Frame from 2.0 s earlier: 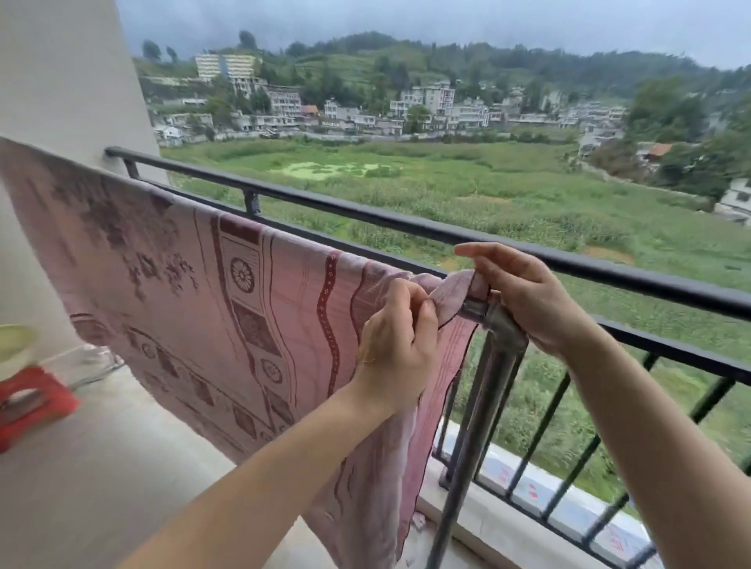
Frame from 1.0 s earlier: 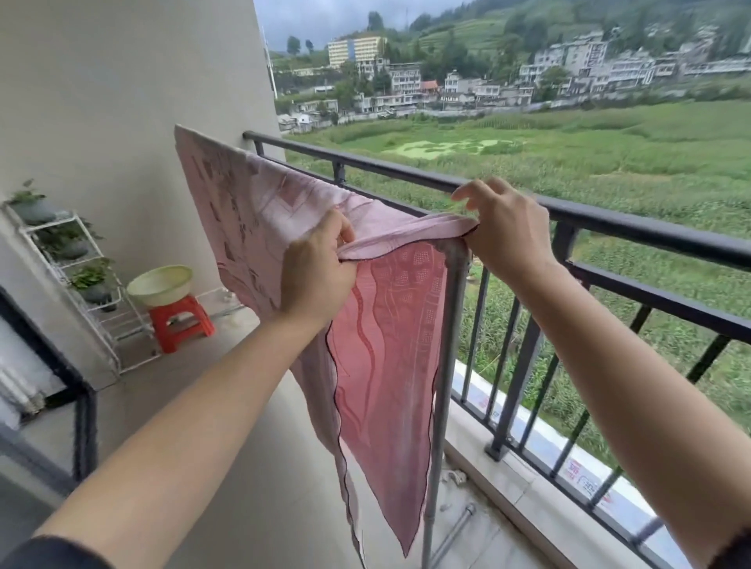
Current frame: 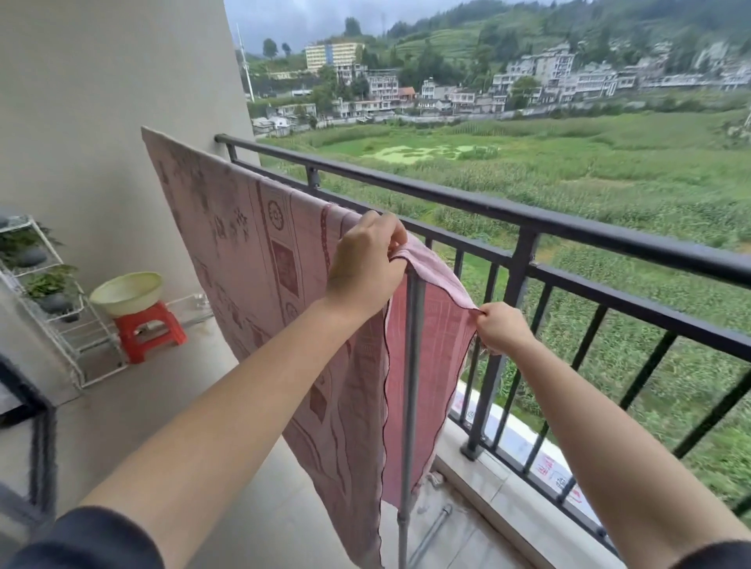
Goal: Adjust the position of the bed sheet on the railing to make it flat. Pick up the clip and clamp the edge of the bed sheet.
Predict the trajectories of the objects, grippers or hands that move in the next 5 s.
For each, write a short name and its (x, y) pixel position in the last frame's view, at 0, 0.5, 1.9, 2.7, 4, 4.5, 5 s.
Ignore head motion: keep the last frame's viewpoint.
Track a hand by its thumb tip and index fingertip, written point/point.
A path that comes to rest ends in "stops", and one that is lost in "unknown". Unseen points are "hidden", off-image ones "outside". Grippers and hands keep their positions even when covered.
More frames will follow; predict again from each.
pink patterned bed sheet: (287, 293) (294, 289) (262, 284) (298, 301) stops
left hand: (385, 255)/(398, 246) (395, 261)/(400, 256) (385, 229)/(395, 223) (451, 375)/(462, 327) outside outside outside
right hand: (475, 310)/(474, 328) (473, 348)/(477, 369) (439, 368)/(446, 394) (492, 506)/(507, 502) outside outside outside

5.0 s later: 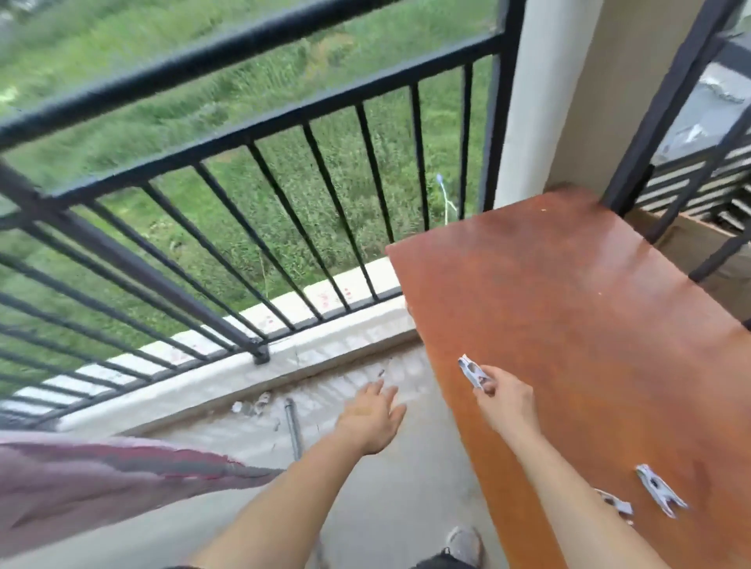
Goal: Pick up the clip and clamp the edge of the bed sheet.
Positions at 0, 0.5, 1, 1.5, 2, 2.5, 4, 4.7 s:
pink patterned bed sheet: (94, 487) (94, 487) outside outside outside outside (209, 483) (209, 483)
gray clothes clip: (473, 372) (165, 372) outside outside outside outside hidden hidden
gray clothes clip: (614, 503) (614, 503) (614, 503) (614, 503) (614, 503) (614, 503) (614, 503) (580, 454)
left hand: (400, 402)/(392, 383) (58, 446)/(44, 411) outside outside outside outside (497, 489)/(495, 446) (494, 498)/(487, 467)
right hand: (480, 394)/(475, 372) (179, 392)/(176, 365) outside outside outside outside (619, 548)/(633, 517) (567, 453)/(582, 449)

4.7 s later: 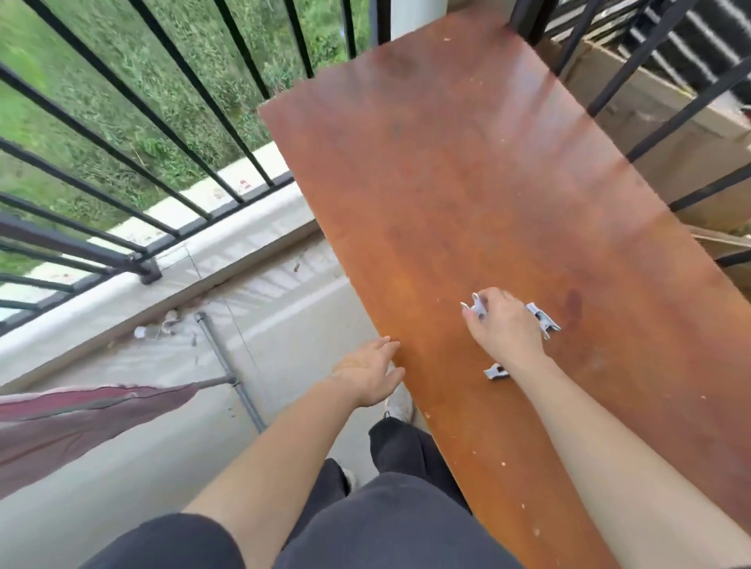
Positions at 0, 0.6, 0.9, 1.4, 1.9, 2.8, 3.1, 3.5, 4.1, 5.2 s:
pink patterned bed sheet: (70, 428) (70, 428) (70, 428) outside outside outside outside outside outside outside
gray clothes clip: (478, 307) (108, 308) outside (36, 383) (138, 388) (150, 387) (114, 383) (75, 400) (45, 394) (45, 394)
left hand: (401, 364)/(395, 338) (33, 459)/(2, 428) outside outside (43, 424)/(49, 374) (24, 400)/(12, 378) outside/(14, 408) (29, 414)/(24, 409) (12, 406)/(21, 382) (356, 355)/(357, 304)
right hand: (466, 309)/(480, 302) (89, 326)/(109, 300) (4, 414)/(5, 386) (43, 393)/(41, 376) (139, 393)/(142, 382) (153, 393)/(155, 381) (119, 388)/(126, 373) (83, 399)/(93, 391) (70, 414)/(73, 356) (461, 377)/(490, 344)

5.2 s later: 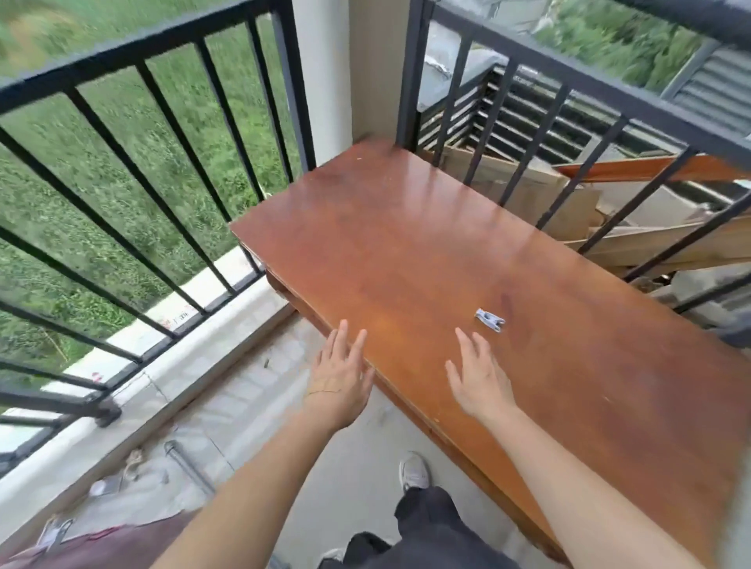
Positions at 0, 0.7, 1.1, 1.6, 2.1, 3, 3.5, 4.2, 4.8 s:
gray clothes clip: hidden (459, 357) (278, 353) outside hidden hidden hidden hidden hidden
left hand: (372, 364)/(360, 328) (401, 384)/(389, 368) (206, 435)/(172, 422) unknown
right hand: (451, 361)/(461, 332) (470, 358)/(466, 350) (282, 362)/(287, 356) outside unknown

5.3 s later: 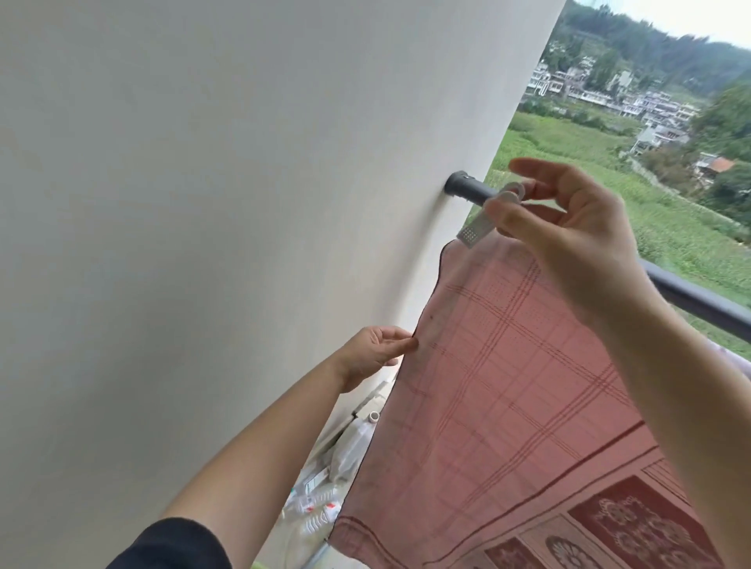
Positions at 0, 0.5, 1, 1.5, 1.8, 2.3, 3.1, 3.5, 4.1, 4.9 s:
pink patterned bed sheet: (528, 422) (527, 423) (520, 424) (503, 430) (497, 432) (716, 522) stops
gray clothes clip: (488, 216) (437, 226) (389, 289) (390, 322) (400, 334) (399, 342) stops
left hand: (418, 342)/(419, 347) (404, 371)/(408, 371) (415, 357)/(417, 357) (410, 356)/(409, 356) (406, 359)/(406, 356) (362, 346)/(364, 346) outside/(467, 542) outside unknown
right hand: (494, 203)/(509, 162) (421, 210)/(425, 189) (372, 283)/(371, 255) (371, 315)/(368, 300) (381, 325)/(374, 315) (363, 294)/(361, 261) outside unknown

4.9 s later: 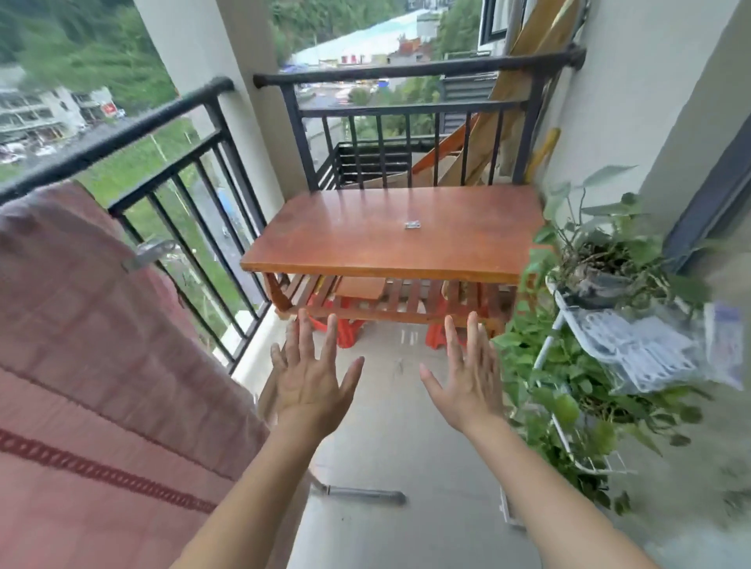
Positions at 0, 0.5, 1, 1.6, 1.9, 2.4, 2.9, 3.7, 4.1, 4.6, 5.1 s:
gray clothes clip: (413, 224) (413, 224) (413, 224) (409, 233) (376, 215) (297, 272) (208, 479) hidden hidden hidden hidden
left hand: (355, 356)/(328, 316) (366, 232)/(347, 214) (370, 212)/(361, 203) (376, 248)/(369, 249) (350, 228)/(339, 230) (292, 294)/(278, 305) outside unknown
right hand: (424, 365)/(455, 318) (409, 247)/(425, 217) (407, 218)/(414, 208) (414, 231)/(411, 230) (376, 214)/(378, 217) (306, 268)/(295, 271) (223, 474)/(197, 483) unknown

